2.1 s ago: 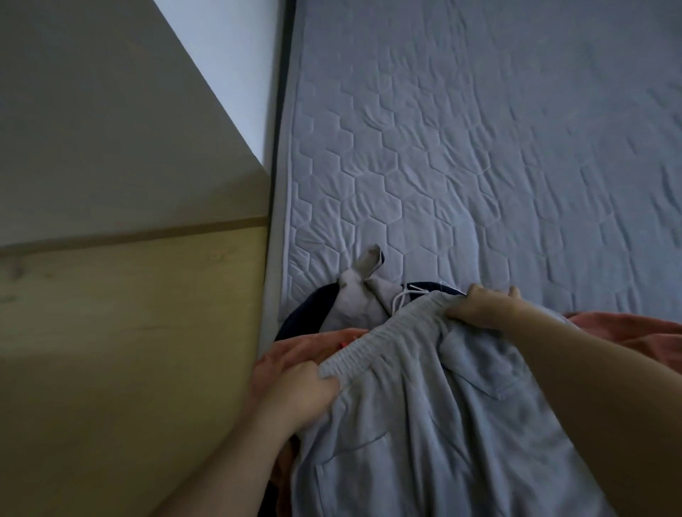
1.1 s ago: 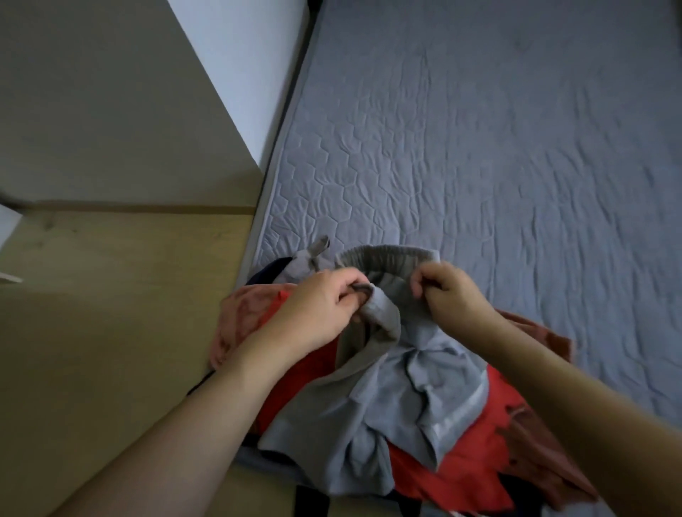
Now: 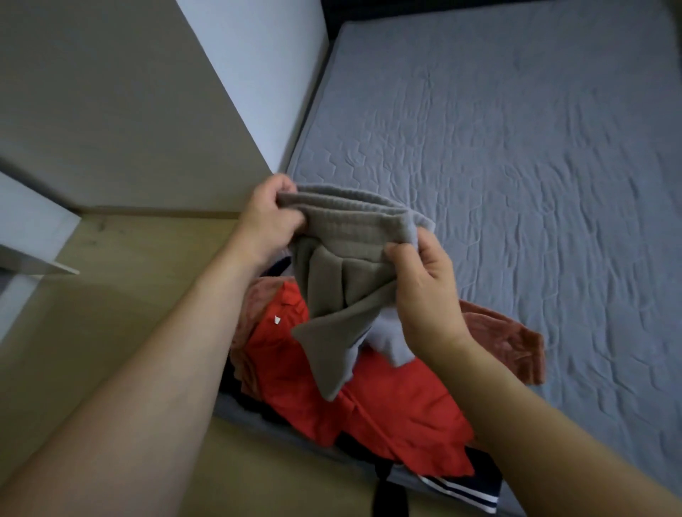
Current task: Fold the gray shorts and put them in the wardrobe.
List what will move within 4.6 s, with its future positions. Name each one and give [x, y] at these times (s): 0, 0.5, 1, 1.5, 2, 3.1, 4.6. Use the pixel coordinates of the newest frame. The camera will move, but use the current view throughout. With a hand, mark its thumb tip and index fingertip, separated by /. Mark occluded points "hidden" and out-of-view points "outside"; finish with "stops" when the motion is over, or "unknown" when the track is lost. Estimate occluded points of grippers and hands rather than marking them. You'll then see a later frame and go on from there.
gray shorts: [350, 282] [653, 362] outside [663, 384] [652, 391] [661, 388] [665, 388]
left hand: [299, 221]/[295, 205] [677, 287]/outside outside [616, 396]/[615, 383] [590, 346]/[569, 325] [648, 325]/[640, 307] [571, 325]/[557, 320]
right hand: [389, 249]/[376, 249] outside outside outside outside outside [622, 396]/[600, 394]

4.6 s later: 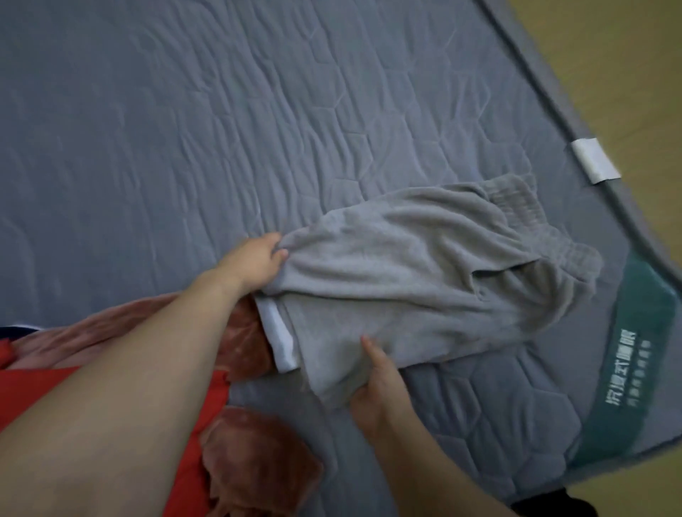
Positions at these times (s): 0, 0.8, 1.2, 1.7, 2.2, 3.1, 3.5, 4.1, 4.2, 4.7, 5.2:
gray shorts: [416, 277] [400, 295] [398, 287] [483, 268] [494, 257] [481, 248] [485, 248] [469, 250] [467, 252] [442, 246] hidden
left hand: [288, 251]/[277, 252] [260, 253]/[255, 256] [245, 231]/[254, 244] [467, 156]/[460, 160] [492, 128]/[456, 162] [405, 183]/[387, 201] [408, 177]/[401, 194] [415, 203]/[405, 219] [417, 211]/[402, 217] [356, 201]/[363, 202] unknown
right hand: [356, 333]/[345, 335] [309, 411]/[307, 417] [363, 374]/[340, 363] [566, 320]/[549, 314] [564, 277]/[573, 284] [492, 336]/[512, 366] [459, 338]/[458, 341] [505, 277]/[508, 312] [512, 289]/[502, 314] [506, 238]/[478, 249] unknown

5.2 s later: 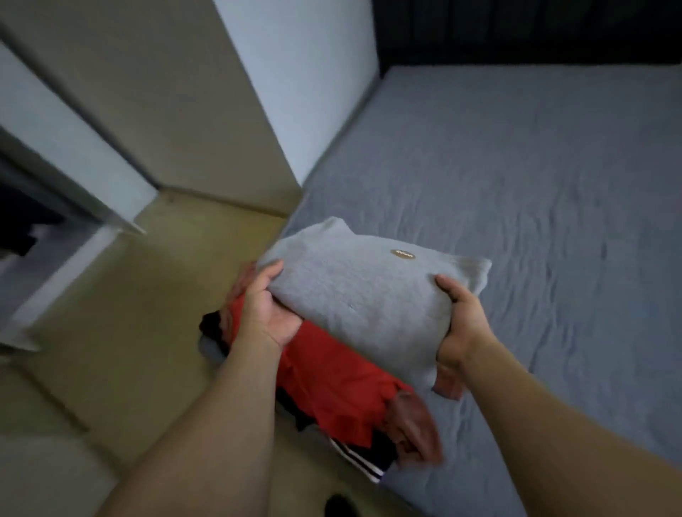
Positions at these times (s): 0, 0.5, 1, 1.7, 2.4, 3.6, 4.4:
gray shorts: [368, 293] outside outside outside outside outside outside
left hand: [287, 264]/[305, 252] outside outside outside outside outside outside
right hand: [428, 278]/[412, 287] outside outside outside outside outside outside

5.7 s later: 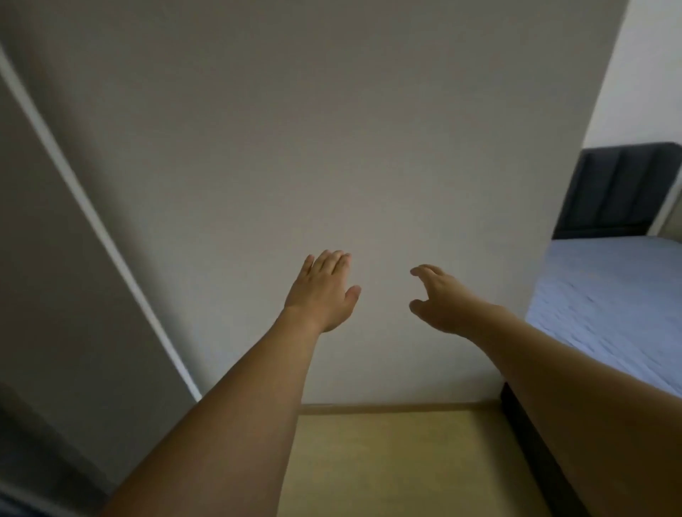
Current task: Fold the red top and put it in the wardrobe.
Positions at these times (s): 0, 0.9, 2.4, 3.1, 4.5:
left hand: [356, 282]/[346, 249] outside outside outside outside
right hand: [411, 299]/[412, 267] outside outside outside outside

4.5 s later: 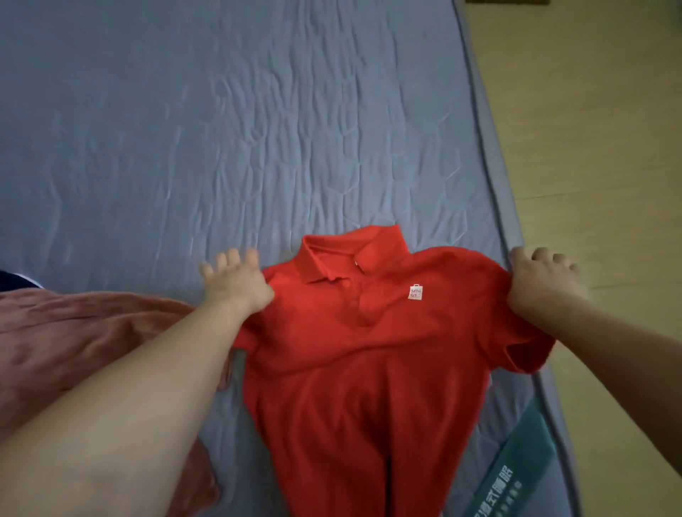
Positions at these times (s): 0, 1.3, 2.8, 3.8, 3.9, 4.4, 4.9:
red polo shirt: [373, 368] [367, 399] [357, 332] [368, 365] [372, 364] [369, 378] [349, 394]
left hand: [260, 285]/[248, 256] [268, 440]/[225, 435] [299, 230]/[308, 220] [508, 361]/[496, 326] [511, 339]/[496, 325] [330, 354]/[312, 340] [276, 483]/[273, 481]
right hand: [513, 281]/[522, 262] [470, 470]/[485, 456] [424, 226]/[414, 214] [549, 309]/[549, 302] [546, 292]/[545, 281] [414, 324]/[455, 299] [408, 496]/[409, 504]

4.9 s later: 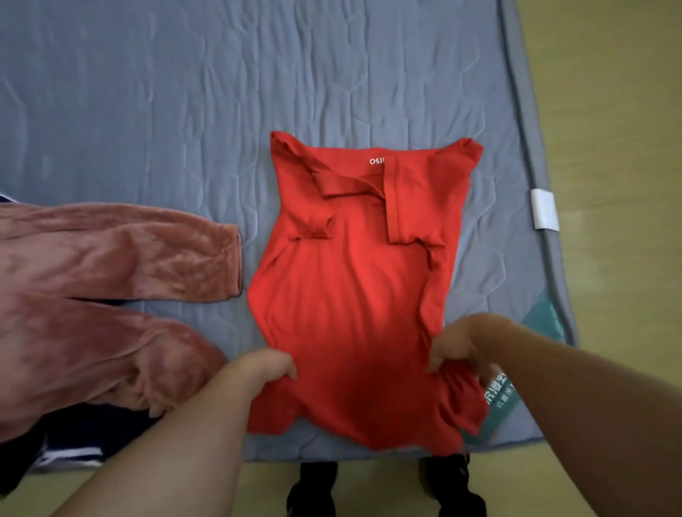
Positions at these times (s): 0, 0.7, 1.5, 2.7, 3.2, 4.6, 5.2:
red polo shirt: [362, 298] [355, 223] [371, 220] [469, 225] [449, 229] hidden hidden
left hand: [297, 377]/[293, 377] [288, 187]/[236, 182] [285, 200]/[280, 212] [501, 128]/[484, 132] [454, 176]/[435, 178] unknown
right hand: [427, 375]/[427, 384] [408, 194]/[446, 169] [442, 230]/[452, 251] [499, 283]/[488, 281] [474, 238]/[466, 248] unknown

